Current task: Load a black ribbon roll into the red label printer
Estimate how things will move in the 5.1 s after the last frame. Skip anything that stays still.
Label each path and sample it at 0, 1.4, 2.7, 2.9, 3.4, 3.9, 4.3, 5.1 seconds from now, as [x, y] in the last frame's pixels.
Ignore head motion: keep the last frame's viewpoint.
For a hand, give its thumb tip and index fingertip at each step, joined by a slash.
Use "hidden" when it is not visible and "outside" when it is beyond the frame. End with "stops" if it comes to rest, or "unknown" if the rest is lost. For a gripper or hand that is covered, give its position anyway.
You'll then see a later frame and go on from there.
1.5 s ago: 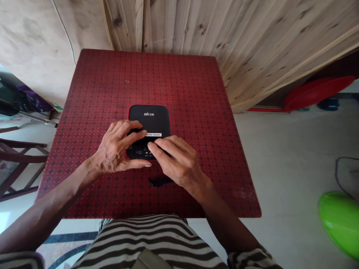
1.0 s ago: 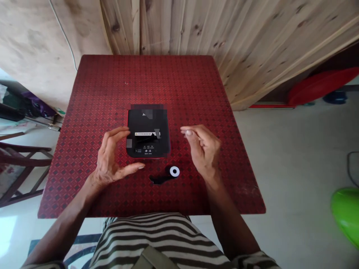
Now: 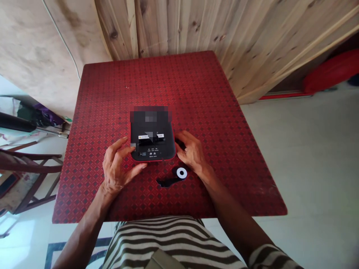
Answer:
black ribbon roll with white core: [179, 173] [179, 173] [190, 165] [153, 133] [149, 131] stops
black ribbon roll with white core: [180, 143] [154, 131] [191, 130] stops
left hand: [144, 162]/[133, 148] [144, 162]/[133, 148] [144, 162]/[135, 148] [144, 163]/[135, 148] [144, 163]/[135, 149] [142, 163]/[135, 149] [132, 147]/[127, 135] [128, 143]/[125, 135]
right hand: [171, 141]/[169, 142] [154, 132]/[150, 127] [182, 171]/[175, 156] [159, 138]/[150, 132] [151, 130]/[148, 132] [146, 148]/[141, 144] [147, 140]/[142, 144] [143, 145]/[141, 146]

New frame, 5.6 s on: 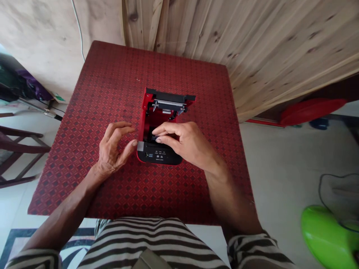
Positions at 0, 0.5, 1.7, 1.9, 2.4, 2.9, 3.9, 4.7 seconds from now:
black ribbon roll with white core: [155, 134] [159, 135] hidden hidden hidden hidden [153, 130] [162, 183]
left hand: [135, 140]/[133, 131] [156, 111]/[159, 86] [149, 167]/[147, 142] [145, 162]/[143, 146] stops
right hand: [157, 137]/[151, 138] [159, 147]/[149, 145] [192, 163]/[187, 161] [181, 162]/[175, 157] [178, 163]/[173, 154] [177, 163]/[172, 155] [155, 130]/[152, 130] [162, 187]/[158, 177]

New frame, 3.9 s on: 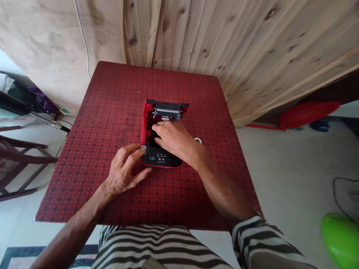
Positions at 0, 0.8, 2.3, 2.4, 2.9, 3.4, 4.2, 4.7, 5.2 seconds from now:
black hinged lid of the red label printer: [167, 109] [167, 109] [167, 109] [167, 109] [167, 109] [169, 109] [164, 130] [168, 110] [168, 110]
black ribbon roll with white core: [155, 135] [165, 186] stops
black ribbon roll with white core: [197, 140] [197, 140] [157, 134] [157, 135] [160, 140] [161, 138] hidden hidden hidden
left hand: [148, 167]/[145, 150] [148, 164]/[145, 148] [149, 167]/[145, 150] [149, 166]/[145, 150] [148, 168]/[144, 149] [169, 110]/[165, 83] [164, 174]/[168, 142] [152, 168]/[148, 148] [149, 165]/[146, 150]
right hand: [157, 136]/[154, 136] [165, 191]/[161, 180] [164, 137]/[156, 135] [163, 137]/[156, 135] [164, 143]/[152, 135] [163, 149]/[161, 153] [170, 158]/[161, 156] [186, 146]/[179, 146] [176, 151]/[174, 154]

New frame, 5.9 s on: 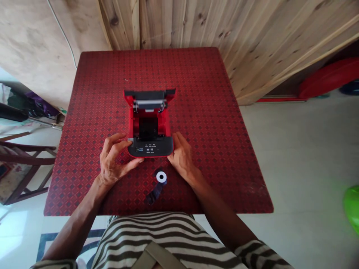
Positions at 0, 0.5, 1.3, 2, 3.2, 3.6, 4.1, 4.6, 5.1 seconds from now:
black ribbon roll with white core: [160, 177] [160, 177] [160, 177] [160, 177] [149, 128] [145, 130] stops
black ribbon roll with white core: [149, 128] [147, 129] [165, 122] [186, 130] stops
left hand: [143, 158]/[131, 143] [142, 159]/[133, 140] [142, 158]/[134, 141] [144, 159]/[135, 140] [144, 160]/[136, 140] [143, 160]/[135, 140] [132, 111]/[122, 84] [129, 131]/[125, 117] [127, 132]/[125, 121]
right hand: [167, 142]/[163, 143] [160, 128]/[154, 127] [163, 127]/[162, 120] [187, 153]/[192, 145] [151, 127]/[148, 129] [144, 137]/[140, 137] [146, 140]/[142, 139] [144, 141]/[138, 138] [144, 129]/[138, 131]

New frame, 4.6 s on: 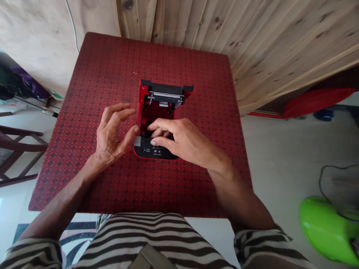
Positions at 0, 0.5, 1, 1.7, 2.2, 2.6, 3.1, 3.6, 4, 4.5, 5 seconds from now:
black hinged lid of the red label printer: [166, 93] [166, 93] [167, 94] [160, 119] [160, 120] [165, 94] stops
black ribbon roll with white core: [153, 131] [153, 131] [155, 131] hidden hidden hidden hidden hidden [157, 127] [155, 127] [152, 123]
left hand: [138, 128]/[135, 112] [135, 129]/[133, 116] [156, 100]/[156, 69] [152, 162]/[159, 131] [154, 166]/[157, 133] [142, 158]/[140, 141] [141, 156]/[139, 140] [142, 155]/[138, 139] [142, 155]/[138, 140] [143, 158]/[140, 141] [143, 158]/[139, 140]
right hand: [151, 140]/[145, 137] [154, 128]/[148, 129] [158, 147]/[150, 144] [160, 150]/[150, 148] [169, 153]/[161, 147] [164, 164]/[171, 153] [163, 161]/[168, 150] [163, 160]/[170, 149] [162, 158]/[169, 148] [167, 129]/[160, 129] [155, 124]/[152, 123]

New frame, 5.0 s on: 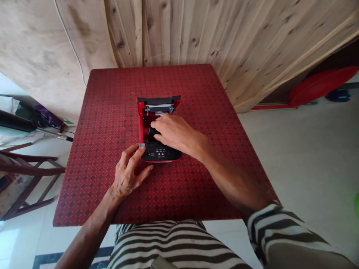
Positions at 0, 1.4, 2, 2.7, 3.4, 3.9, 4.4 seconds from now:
black hinged lid of the red label printer: [159, 105] [159, 105] [159, 105] [159, 105] [159, 105] [159, 105] [162, 118]
black ribbon roll with white core: [154, 132] [172, 186] stops
black ribbon roll with white core: hidden [191, 133] [160, 132] [155, 134] [157, 136] [155, 136] [159, 138]
left hand: [150, 164]/[144, 147] [155, 164]/[147, 140] [155, 165]/[143, 140] [154, 165]/[141, 141] [153, 164]/[141, 141] [145, 147]/[129, 111] [154, 131]/[157, 116]
right hand: [157, 132]/[154, 132] [188, 140]/[190, 128] [169, 137]/[158, 133] [166, 132]/[155, 135] [164, 131]/[153, 135] [161, 141]/[157, 142] [168, 149]/[159, 148]

